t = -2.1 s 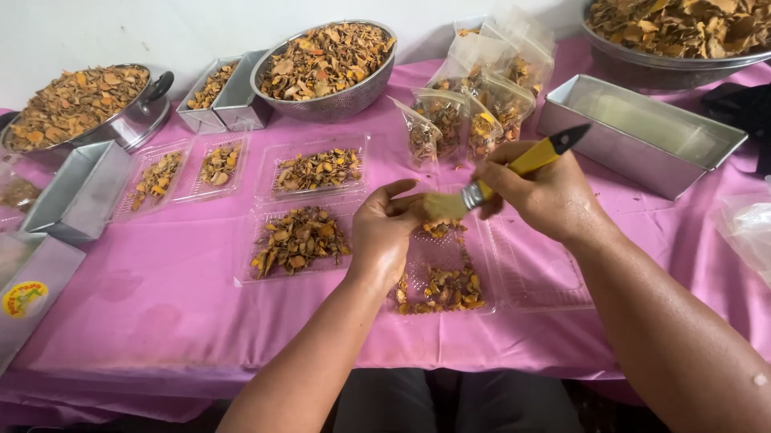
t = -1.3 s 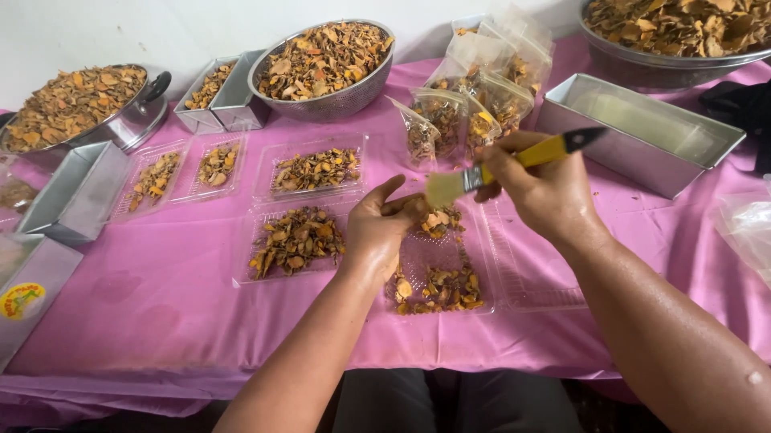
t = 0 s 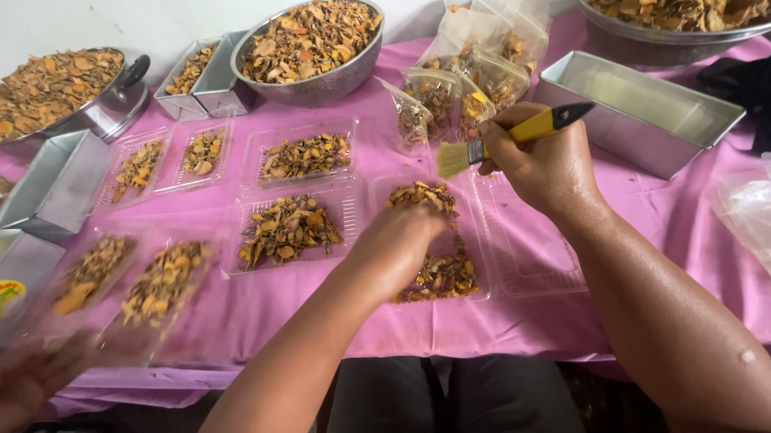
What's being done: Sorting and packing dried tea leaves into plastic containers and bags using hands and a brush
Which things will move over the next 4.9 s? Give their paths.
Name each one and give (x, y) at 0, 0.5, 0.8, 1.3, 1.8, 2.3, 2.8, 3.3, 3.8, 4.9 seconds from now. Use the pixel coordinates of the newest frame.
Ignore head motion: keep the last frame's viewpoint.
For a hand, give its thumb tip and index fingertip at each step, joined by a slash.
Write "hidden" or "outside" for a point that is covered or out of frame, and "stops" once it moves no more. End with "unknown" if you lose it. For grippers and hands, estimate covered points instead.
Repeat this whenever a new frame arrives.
yellow-handled paintbrush: (513, 135) (508, 142) (507, 142) (479, 180) (490, 165) (513, 143) (510, 145) (501, 148) (486, 158) (498, 155)
bunch of dried tea leaves: hidden (439, 282) (439, 279) (408, 211) (411, 205) (406, 192) hidden hidden hidden hidden
left hand: (432, 237)/(439, 245) (439, 297)/(434, 298) (438, 289)/(437, 287) (409, 211)/(404, 199) (411, 199)/(406, 190) (402, 192)/(419, 187) (405, 211)/(415, 202) (434, 256)/(443, 256) (446, 285)/(457, 276) (435, 285)/(443, 278)
right hand: (485, 130)/(480, 130) (479, 137)/(479, 141) (477, 138)/(477, 141) (454, 178)/(451, 183) (464, 162)/(459, 162) (480, 136)/(478, 141) (480, 143)/(473, 146) (476, 147)/(470, 149) (468, 153)/(470, 153) (476, 148)/(476, 153)

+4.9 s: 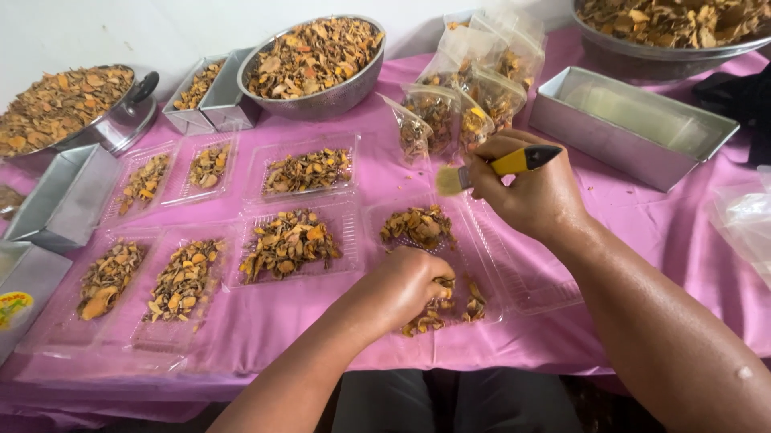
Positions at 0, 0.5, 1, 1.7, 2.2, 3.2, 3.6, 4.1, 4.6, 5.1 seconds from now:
yellow-handled paintbrush: (498, 167) (485, 188) (482, 200) (502, 162) (480, 175) (483, 168) stops
clear plastic clamshell container: (472, 254) (473, 250) (473, 250) (473, 250) (473, 250) (483, 228) stops
bunch of dried tea leaves: (442, 289) (414, 242) (403, 238) (418, 240) (404, 205) hidden hidden hidden hidden hidden
left hand: (437, 293)/(445, 287) (425, 243)/(422, 232) (405, 225)/(404, 217) (426, 240)/(422, 227) (404, 207)/(413, 201) (439, 268)/(462, 270) (455, 268)/(470, 265) (463, 271)/(474, 257) (461, 263)/(478, 264) (457, 287)/(472, 271)
right hand: (476, 160)/(475, 165) (459, 194)/(455, 201) (453, 200)/(449, 208) (474, 155)/(467, 166) (458, 182)/(455, 181) (470, 172)/(472, 168) stops

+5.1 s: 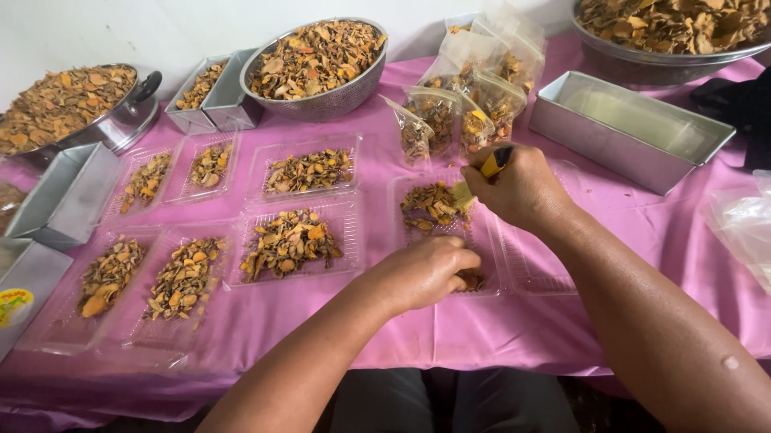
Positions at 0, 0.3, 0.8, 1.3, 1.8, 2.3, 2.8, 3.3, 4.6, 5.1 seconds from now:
yellow-handled paintbrush: (484, 171) (488, 168) (495, 162) (494, 163) (501, 155) (485, 181) (498, 163) (501, 161) (505, 157) (492, 170)
bunch of dried tea leaves: (465, 278) (466, 279) (466, 273) (438, 256) (405, 203) (401, 214) (414, 214) (410, 207) (422, 194) (424, 198)
left hand: (459, 291)/(473, 275) (460, 285)/(472, 272) (462, 285)/(470, 271) (439, 264)/(455, 246) (408, 197)/(400, 178) (402, 198)/(399, 187) (415, 204)/(415, 192) (404, 198)/(402, 183) (417, 188)/(423, 185) (407, 204)/(416, 204)
right hand: (470, 177)/(472, 171) (470, 174)/(468, 173) (474, 163)/(471, 165) (476, 164)/(472, 167) (465, 150)/(460, 147) (456, 177)/(451, 187) (471, 155)/(465, 165) (469, 153)/(475, 156) (485, 154)/(479, 156) (474, 168)/(474, 166)

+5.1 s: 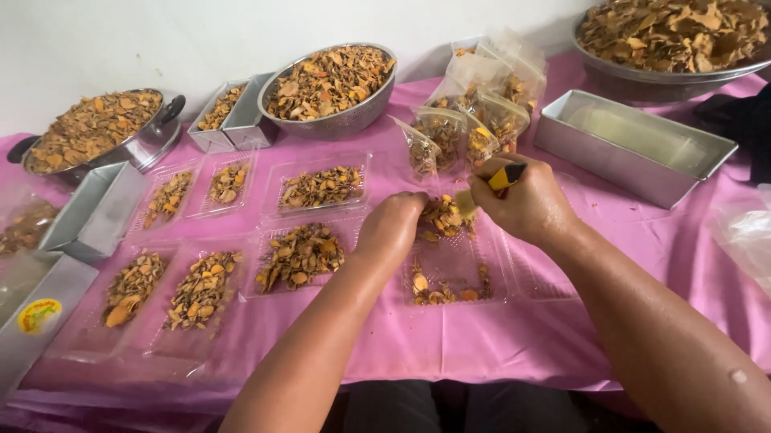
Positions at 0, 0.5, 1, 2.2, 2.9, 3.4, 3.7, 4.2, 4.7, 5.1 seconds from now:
yellow-handled paintbrush: (494, 184) (471, 207) (458, 206) (478, 182) (478, 186) (478, 185) (477, 186) (480, 184) (495, 176) (484, 217)
clear plastic clamshell container: (492, 242) (492, 242) (492, 242) (488, 245) (474, 252) stops
bunch of dried tea leaves: hidden hidden hidden (469, 299) (444, 304) (433, 306) (415, 303) (427, 300) (421, 266) (411, 259)
left hand: (413, 217)/(421, 217) (406, 240)/(424, 240) (408, 287)/(417, 296) (457, 294)/(480, 305) (441, 302)/(454, 312) (420, 304)/(435, 308) (398, 312)/(413, 308) (413, 308)/(418, 316) (414, 282)/(422, 272) (412, 276)/(414, 263)
right hand: (477, 182)/(477, 180) (445, 216)/(441, 209) (441, 215)/(432, 199) (461, 192)/(459, 171) (465, 194)/(459, 179) (465, 193)/(460, 178) (466, 194)/(460, 178) (467, 192)/(462, 174) (467, 189)/(462, 173) (468, 233)/(458, 227)

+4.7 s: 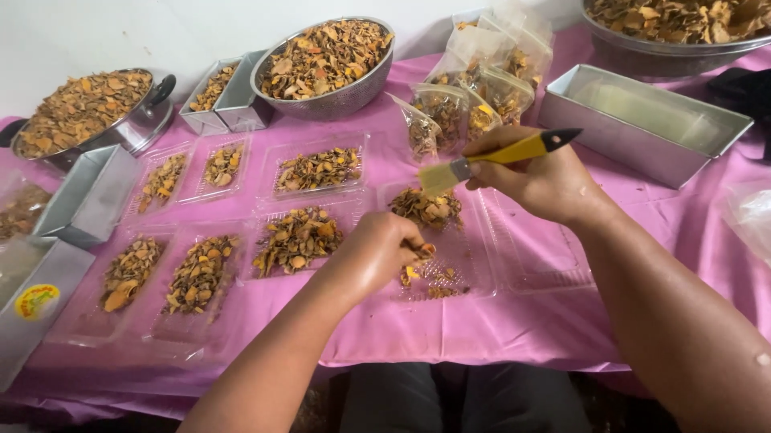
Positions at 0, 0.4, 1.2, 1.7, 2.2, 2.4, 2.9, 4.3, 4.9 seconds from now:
yellow-handled paintbrush: (499, 158) (487, 200) (496, 178) (494, 159) (497, 175) (494, 160) (500, 164) (495, 161) (476, 183)
bunch of dried tea leaves: (422, 251) (411, 244) (412, 218) (415, 222) (415, 217) (413, 217) (411, 213) (433, 191) hidden
left hand: (415, 267)/(423, 257) (412, 261)/(414, 248) (415, 218)/(412, 211) (417, 217)/(414, 210) (421, 214)/(417, 206) (414, 211)/(409, 206) (414, 216)/(408, 211) (419, 202)/(429, 207) (423, 277)/(431, 287)
right hand: (470, 171)/(464, 154) (470, 217)/(460, 211) (474, 192)/(471, 183) (476, 167)/(471, 159) (478, 186)/(475, 179) (479, 167)/(472, 163) (479, 170)/(478, 163) (481, 170)/(475, 157) (453, 200)/(444, 184)

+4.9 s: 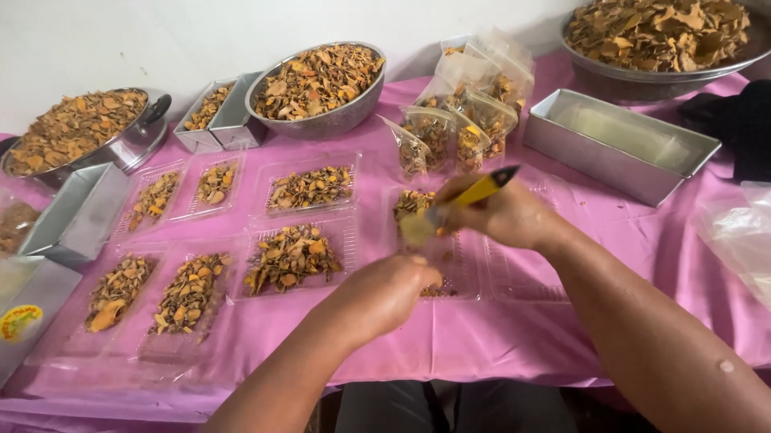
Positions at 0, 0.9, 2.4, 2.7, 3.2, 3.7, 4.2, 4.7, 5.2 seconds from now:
yellow-handled paintbrush: (461, 201) (450, 217) (446, 222) (446, 223) (445, 223) (445, 222) (446, 221) (452, 213) (459, 202)
clear plastic clamshell container: (477, 242) (464, 252) stops
left hand: (411, 294)/(420, 303) (429, 280)/(447, 282) (389, 297)/(401, 298) (389, 309)/(394, 328) (414, 308)/(429, 301) (402, 297)/(430, 304) (395, 309)/(425, 314) (405, 324)/(425, 323) (413, 318)/(435, 315)
right hand: (439, 217)/(431, 202) (437, 229)/(425, 216) (439, 233)/(425, 225) (437, 234)/(427, 225) (439, 232)/(425, 225) (439, 231)/(426, 222) (438, 231)/(426, 222) (441, 223)/(427, 213) (448, 213)/(434, 204)

